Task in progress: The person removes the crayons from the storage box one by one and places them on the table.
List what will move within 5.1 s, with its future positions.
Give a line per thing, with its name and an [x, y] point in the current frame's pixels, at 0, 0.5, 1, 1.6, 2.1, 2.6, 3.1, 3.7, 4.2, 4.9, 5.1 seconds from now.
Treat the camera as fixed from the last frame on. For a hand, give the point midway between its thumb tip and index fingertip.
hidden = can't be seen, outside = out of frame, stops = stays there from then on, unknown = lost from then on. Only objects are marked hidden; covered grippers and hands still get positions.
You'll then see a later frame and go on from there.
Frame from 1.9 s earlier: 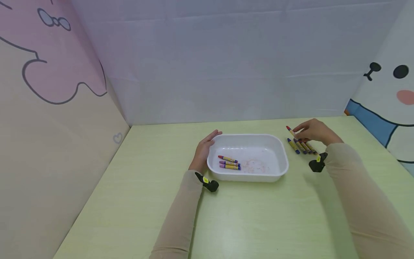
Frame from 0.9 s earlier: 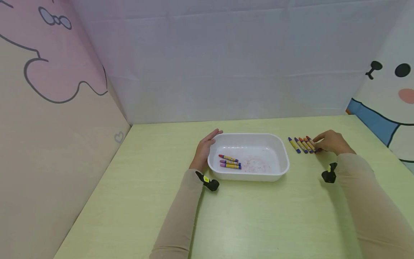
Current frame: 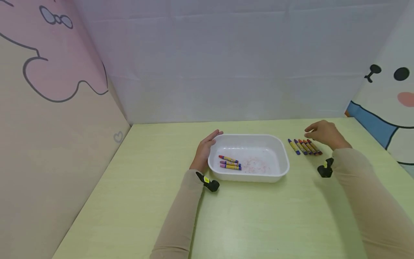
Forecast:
red crayon: [228, 159] [228, 159] [228, 159] [228, 159] [228, 158] [230, 158] [233, 151] [255, 136] [286, 133] [314, 139] [316, 141]
right hand: [304, 133] [268, 127] [240, 139] [229, 155] [229, 160] [230, 159] [233, 152] [255, 137] [286, 134] [315, 139] [319, 142]

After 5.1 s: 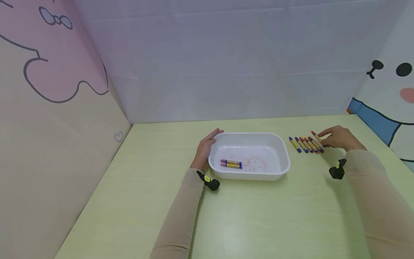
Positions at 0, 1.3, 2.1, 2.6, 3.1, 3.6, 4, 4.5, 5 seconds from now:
purple crayon: [231, 162] [231, 162] [231, 162] [231, 162] [231, 162] [231, 162] [231, 162] [232, 160] [238, 150]
right hand: [320, 139] [320, 135] [266, 128] [240, 143] [233, 154] [229, 161] [229, 163] [231, 161] [238, 151]

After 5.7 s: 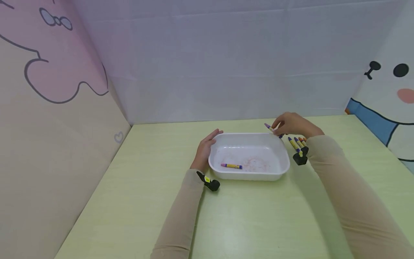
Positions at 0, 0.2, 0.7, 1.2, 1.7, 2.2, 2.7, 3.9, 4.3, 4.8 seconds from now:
purple crayon: [273, 130] [282, 130] [289, 140] [289, 144] stops
right hand: [271, 131] [280, 131] [287, 140] [287, 144] [287, 144] [288, 139] [279, 133] [237, 158] [231, 163] [231, 167]

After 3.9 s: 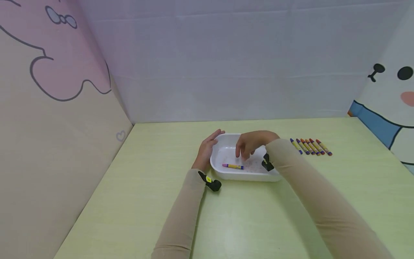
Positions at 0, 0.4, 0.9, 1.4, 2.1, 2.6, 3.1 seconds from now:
pink crayon: [233, 166] [233, 166] [233, 166] [235, 162] [253, 143] [272, 134] [294, 134]
right hand: [239, 159] [233, 164] [233, 167] [235, 163] [253, 144] [270, 134] [294, 134]

